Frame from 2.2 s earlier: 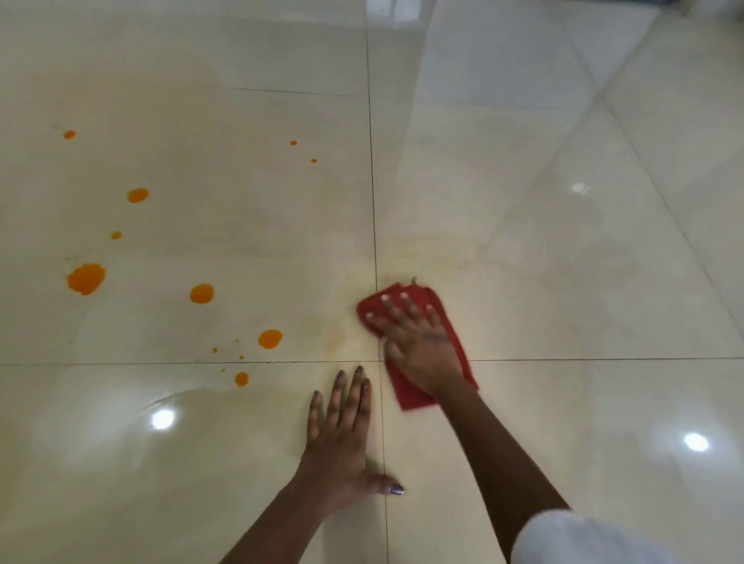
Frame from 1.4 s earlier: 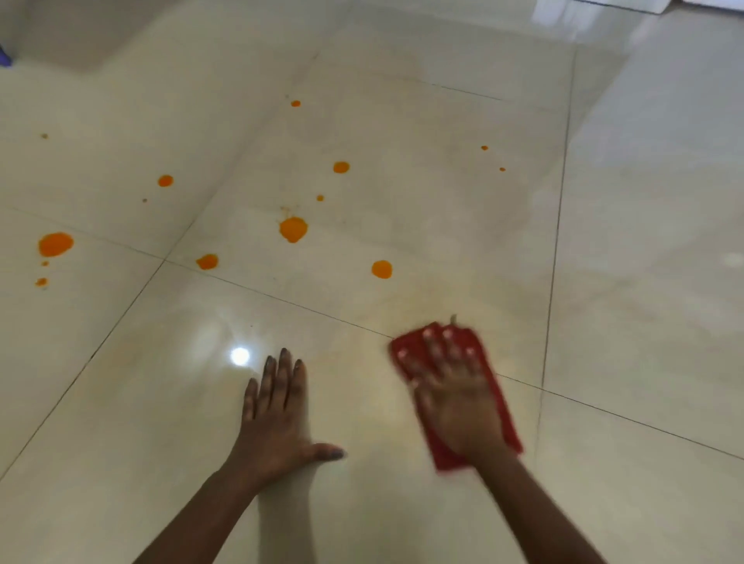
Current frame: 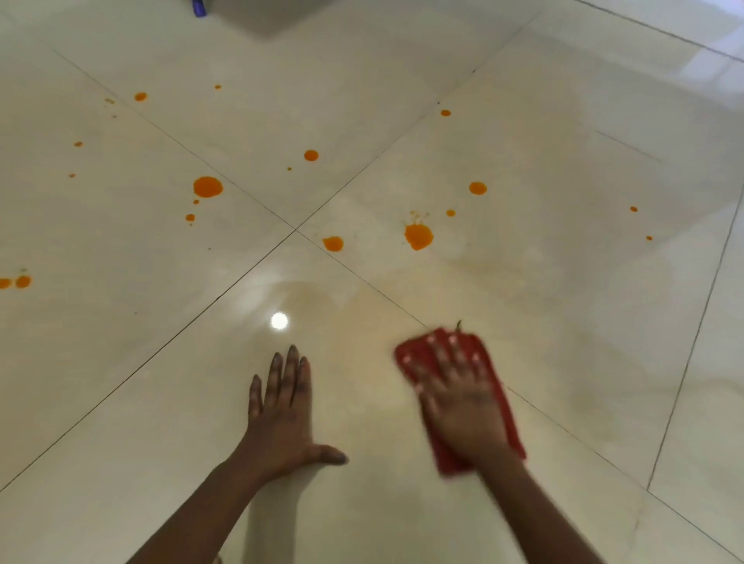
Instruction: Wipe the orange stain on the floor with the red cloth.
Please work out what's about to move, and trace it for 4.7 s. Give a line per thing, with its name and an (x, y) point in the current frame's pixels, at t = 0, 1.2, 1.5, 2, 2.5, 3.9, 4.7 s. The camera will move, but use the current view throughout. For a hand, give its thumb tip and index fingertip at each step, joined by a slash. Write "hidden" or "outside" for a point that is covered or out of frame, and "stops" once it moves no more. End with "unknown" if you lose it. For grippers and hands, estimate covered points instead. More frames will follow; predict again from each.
red cloth: (459, 399) (395, 442) (370, 424) (258, 396) (216, 283) outside outside
left hand: (352, 459)/(304, 351) (309, 506)/(266, 418) (288, 488)/(242, 398) (205, 455)/(151, 382) (135, 408)/(98, 371) outside outside
right hand: (422, 386)/(411, 351) (350, 446)/(330, 404) (312, 429)/(307, 388) (213, 411)/(196, 385) (168, 279)/(170, 253) outside outside

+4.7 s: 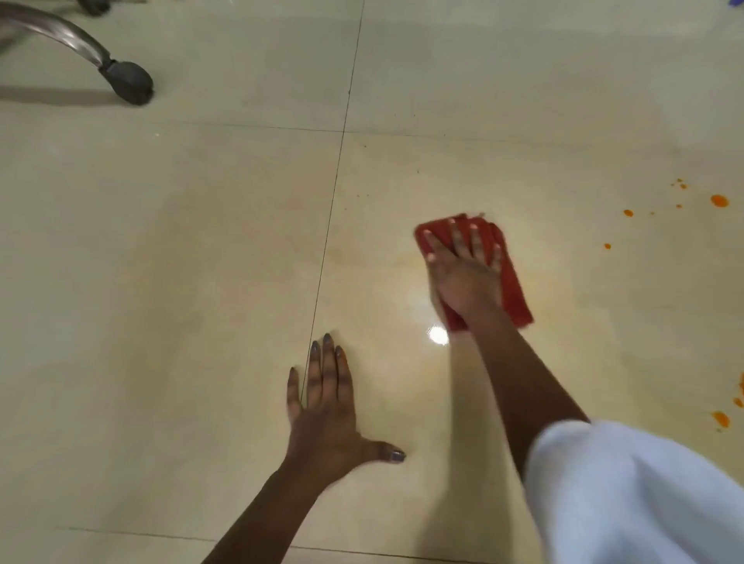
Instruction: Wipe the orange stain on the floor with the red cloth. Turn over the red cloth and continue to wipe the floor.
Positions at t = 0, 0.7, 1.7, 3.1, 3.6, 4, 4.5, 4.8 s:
red cloth: (474, 272) (449, 512) (456, 513) (401, 553) (481, 505) (504, 525) (550, 463) (493, 448)
left hand: (410, 455)/(334, 341) (399, 546)/(333, 406) (450, 482)/(456, 473) outside/(337, 562) (373, 460)/(425, 482) (402, 463)/(408, 463) (409, 544)/(356, 456) (414, 560)/(351, 464)
right hand: (432, 254)/(428, 228) (398, 529)/(370, 491) (457, 538)/(452, 510) (468, 510)/(469, 507) outside (564, 505)/(549, 482) (503, 452)/(502, 402) (451, 443)/(453, 396)

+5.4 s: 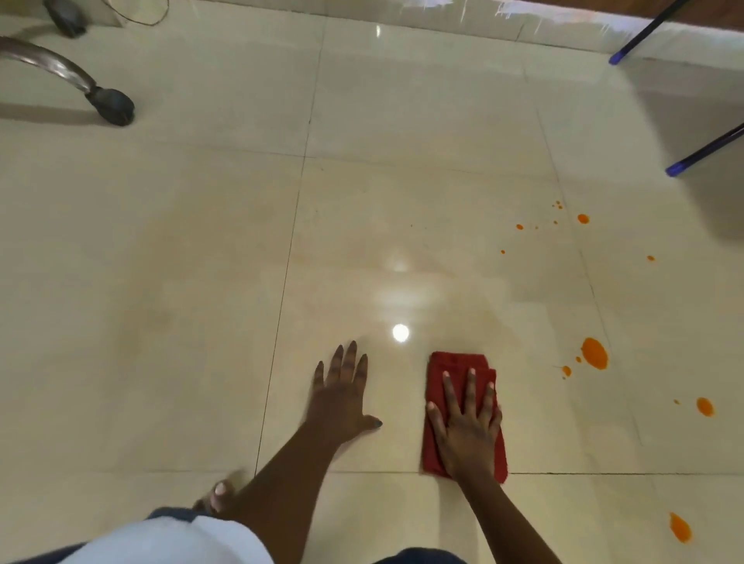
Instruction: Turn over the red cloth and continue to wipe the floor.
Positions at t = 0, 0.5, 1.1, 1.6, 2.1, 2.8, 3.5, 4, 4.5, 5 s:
red cloth: (464, 416) (427, 270) (311, 334) (374, 407) (528, 396) (547, 423) (593, 323) (528, 283) (481, 278) (462, 256)
left hand: (383, 417)/(363, 349) (357, 360)/(330, 302) (304, 370)/(254, 321) (321, 425)/(283, 352) (405, 420)/(394, 333) (461, 358)/(453, 303) (499, 337)/(478, 286) (482, 318)/(457, 271) (450, 295)/(414, 247) (391, 274)/(347, 243)
right hand: (434, 401)/(451, 373) (399, 265)/(413, 243) (283, 345)/(278, 314) (343, 427)/(337, 384) (497, 379)/(509, 353) (531, 388)/(546, 370) (577, 297)/(592, 283) (508, 264)/(514, 244) (456, 267)/(452, 242) (436, 249)/(430, 228)

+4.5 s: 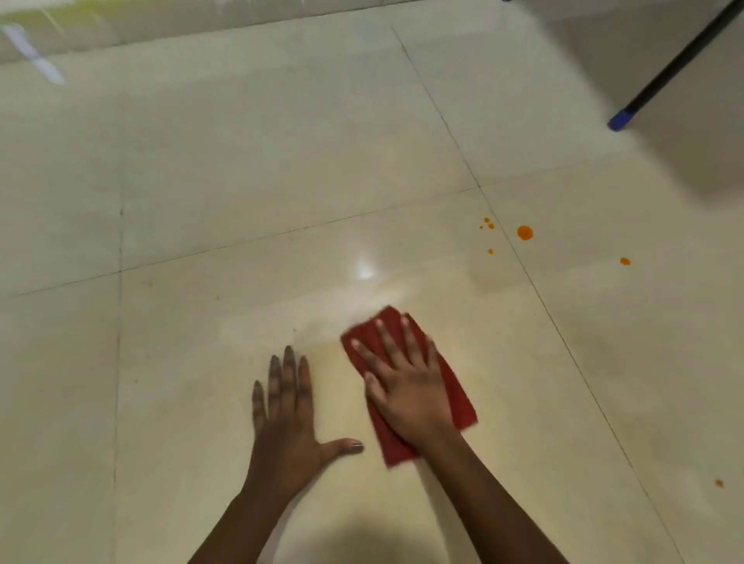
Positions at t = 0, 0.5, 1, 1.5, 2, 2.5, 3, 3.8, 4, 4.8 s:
red cloth: (408, 384) (373, 358) (291, 291) (203, 288) (134, 327) (78, 343) (191, 335) (325, 344) (440, 332) (661, 538)
left hand: (366, 438)/(307, 360) (273, 433)/(212, 384) (205, 435)/(134, 402) (172, 431)/(107, 414) (150, 435)/(69, 412) (113, 426)/(24, 417) (177, 415)/(97, 368) (272, 401)/(207, 341) (343, 402)/(290, 335) (531, 543)/(486, 425)
right hand: (370, 377)/(356, 338) (336, 357)/(321, 324) (252, 284)/(247, 253) (161, 290)/(148, 263) (86, 339)/(63, 319) (22, 360)/outside (143, 354)/(124, 336) (287, 342)/(282, 315) (414, 307)/(420, 276) (632, 486)/(649, 446)

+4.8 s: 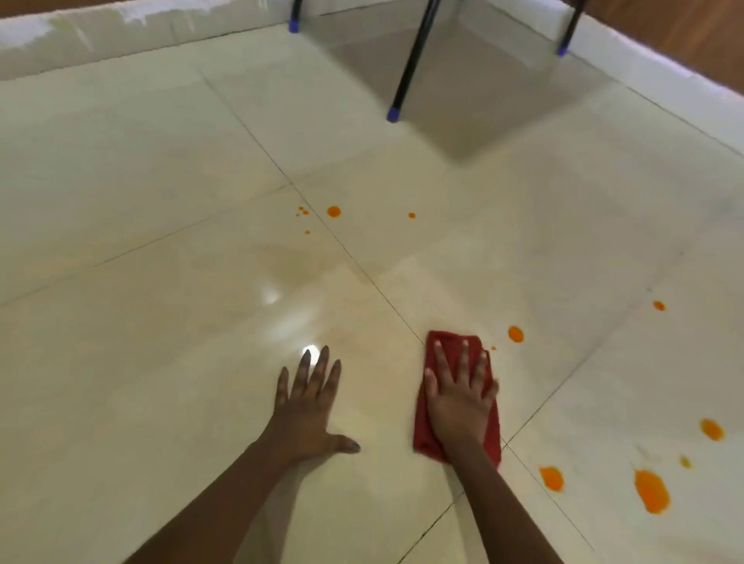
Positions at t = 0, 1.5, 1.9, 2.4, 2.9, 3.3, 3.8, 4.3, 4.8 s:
red cloth: (457, 399) (327, 276) (310, 226) (348, 202) (432, 254) (460, 297) (512, 318) (468, 340) (506, 457)
left hand: (367, 441)/(332, 372) (300, 286)/(260, 224) (301, 288)/(261, 220) (303, 281)/(261, 219) (332, 298)/(295, 229) (373, 333)/(350, 262) (433, 376)/(407, 295) (428, 383)/(407, 295) (461, 445)/(476, 346)
right hand: (430, 370)/(441, 339) (296, 275)/(294, 250) (277, 220)/(273, 204) (327, 192)/(329, 172) (416, 231)/(428, 213) (441, 275)/(453, 256) (488, 297)/(500, 276) (442, 320)/(449, 294) (479, 430)/(489, 396)

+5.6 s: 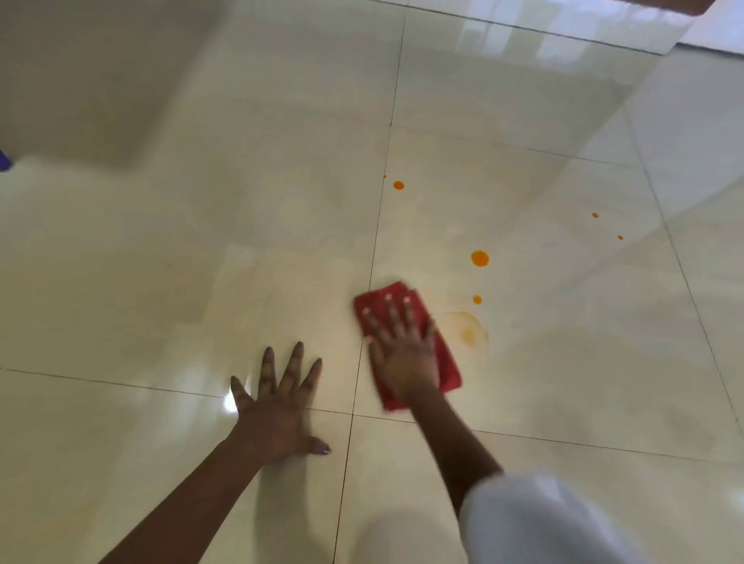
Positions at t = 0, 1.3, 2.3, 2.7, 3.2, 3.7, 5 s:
red cloth: (407, 345) (505, 334) (497, 229) (483, 236) (452, 198) (407, 179) (441, 229)
left hand: (334, 451)/(314, 357) (406, 355)/(388, 274) (418, 316)/(363, 249) (414, 294)/(361, 255) (401, 270)/(345, 212) (399, 268)/(342, 210) (423, 298)/(372, 270)
right hand: (373, 336)/(371, 307) (472, 318)/(483, 291) (470, 219)/(472, 197) (455, 229)/(452, 209) (428, 189)/(427, 169) (384, 172)/(380, 154) (419, 224)/(411, 203)

